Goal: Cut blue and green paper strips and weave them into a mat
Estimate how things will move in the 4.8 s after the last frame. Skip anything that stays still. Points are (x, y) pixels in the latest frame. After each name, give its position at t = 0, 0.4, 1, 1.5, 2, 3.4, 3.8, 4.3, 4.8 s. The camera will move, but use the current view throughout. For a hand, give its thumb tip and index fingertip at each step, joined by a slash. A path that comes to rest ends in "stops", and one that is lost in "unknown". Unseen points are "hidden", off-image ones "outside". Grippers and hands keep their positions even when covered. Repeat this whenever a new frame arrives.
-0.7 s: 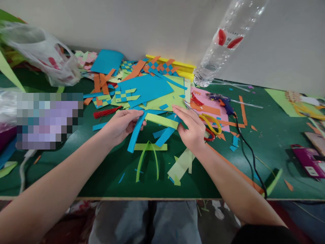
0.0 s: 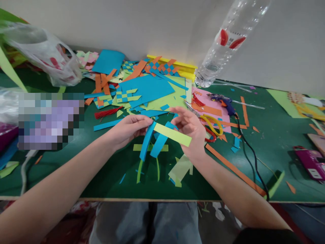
folded blue paper strip: (161, 141) (164, 145) (166, 137) (164, 135) (165, 139) (165, 140) (163, 141) (161, 149) (160, 146)
left hand: (153, 122)/(150, 126) (157, 127)/(156, 130) (155, 121)/(152, 123) (154, 119)/(151, 120) (155, 122)/(153, 124) (156, 125)/(154, 129) (158, 127)/(158, 128) (159, 129)/(159, 131) (158, 129)/(156, 134)
right hand: (172, 126)/(175, 109) (169, 126)/(169, 124) (169, 126)/(157, 128) (162, 128)/(159, 127) (159, 131)/(156, 130) (164, 126)/(164, 127) (163, 127)/(162, 128) (163, 130)/(159, 122) (164, 128)/(163, 120)

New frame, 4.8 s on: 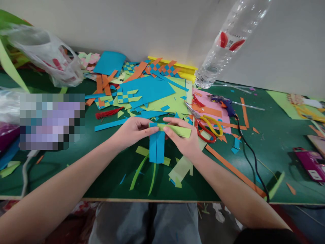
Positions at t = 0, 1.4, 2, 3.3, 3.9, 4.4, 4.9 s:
woven green and blue paper strips: (158, 134) (160, 132) (159, 132) (158, 133) (140, 111) (139, 111) (135, 107)
folded blue paper strip: (160, 146) (162, 141) (162, 141) (159, 144) (142, 122) (142, 122) (139, 119)
folded green paper strip: (144, 173) (144, 173) (144, 173) (144, 173) (144, 173) (141, 171) (139, 149)
left hand: (159, 129)/(156, 135) (158, 124)/(160, 121) (155, 123)/(158, 122) (159, 127)/(161, 126) (135, 104)/(133, 105) (134, 103)/(131, 106) (130, 100)/(127, 104)
right hand: (165, 129)/(163, 121) (168, 125)/(168, 128) (167, 126)/(167, 129) (166, 128)/(167, 130) (156, 146)/(156, 146) (154, 153)/(152, 155) (157, 144)/(156, 144)

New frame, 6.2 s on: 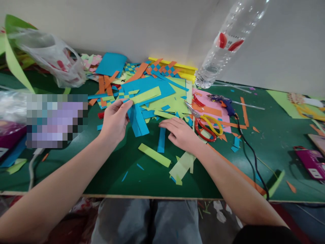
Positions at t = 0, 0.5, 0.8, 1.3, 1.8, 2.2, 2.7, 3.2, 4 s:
woven green and blue paper strips: (139, 109) (138, 109) (138, 109) (140, 110) (143, 116) (146, 119) (145, 119) (144, 117) (140, 113)
folded blue paper strip: (142, 121) (142, 120) (142, 120) (142, 121) (143, 127) (143, 130) (143, 130) (142, 128) (139, 124)
folded blue paper strip: (162, 138) (155, 136) (156, 126) (179, 110) (192, 110) (191, 110) (190, 114) (193, 117) (191, 116)
left hand: (132, 101)/(131, 103) (132, 101)/(130, 103) (131, 100)/(129, 103) (134, 102)/(134, 105) (142, 109)/(142, 111) (145, 111)/(144, 114) (144, 111)/(142, 114) (142, 109)/(141, 112) (136, 106)/(135, 109)
right hand: (171, 132)/(159, 127) (168, 128)/(162, 125) (169, 127)/(163, 125) (179, 113)/(178, 112) (194, 105)/(190, 112) (191, 105)/(187, 111) (192, 104)/(188, 110) (190, 109)/(184, 107) (185, 112)/(185, 108)

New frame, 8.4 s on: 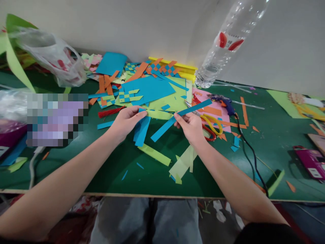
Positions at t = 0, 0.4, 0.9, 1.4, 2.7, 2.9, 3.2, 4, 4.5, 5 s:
woven green and blue paper strips: (147, 121) (147, 120) (145, 119) (147, 121) (146, 120) (148, 122) (150, 127) (154, 134) (154, 132) (151, 127)
folded blue paper strip: (143, 132) (143, 132) (142, 130) (144, 132) (143, 131) (144, 133) (145, 137) (148, 146) (148, 145) (148, 138)
folded blue paper strip: (178, 117) (179, 115) (178, 116) (178, 117) (178, 116) (178, 116) (177, 118) (170, 124) (166, 127) (160, 120)
left hand: (147, 112)/(146, 116) (146, 112)/(145, 114) (145, 110)/(144, 113) (147, 112)/(146, 114) (146, 111)/(145, 114) (148, 113)/(146, 116) (152, 118)/(149, 122) (159, 127)/(155, 131) (159, 125)/(155, 130) (154, 119)/(148, 125)
right hand: (174, 114)/(175, 119) (176, 113)/(177, 118) (175, 114)/(176, 119) (174, 114)/(176, 120) (176, 113)/(176, 119) (175, 113)/(177, 119) (174, 115)/(179, 124) (165, 123)/(178, 132) (162, 127)/(172, 135) (187, 116)/(164, 116)

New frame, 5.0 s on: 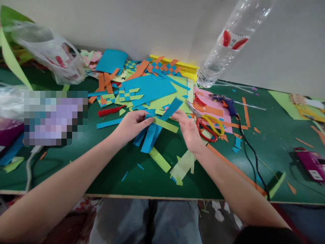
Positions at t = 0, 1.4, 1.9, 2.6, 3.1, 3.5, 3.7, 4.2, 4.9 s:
folded blue paper strip: (149, 138) (154, 141) (152, 136) (159, 133) (160, 136) (159, 140) (160, 140) (161, 140) (154, 139)
folded blue paper strip: (162, 121) (166, 131) (169, 134) (169, 130) (169, 131) (168, 136) (166, 137) (168, 138) (160, 139)
left hand: (155, 119)/(149, 125) (156, 122)/(154, 125) (152, 115)/(150, 120) (157, 117)/(154, 118) (159, 120)/(154, 120) (160, 122)/(156, 121) (161, 125)/(158, 122) (159, 119)/(160, 118) (157, 120)/(159, 120)
right hand: (190, 117)/(165, 116) (179, 111)/(160, 130) (167, 122)/(160, 128) (166, 124)/(164, 128) (165, 125)/(163, 130) (162, 128)/(163, 125) (166, 124)/(164, 124) (167, 124)/(167, 127) (165, 126)/(166, 121)

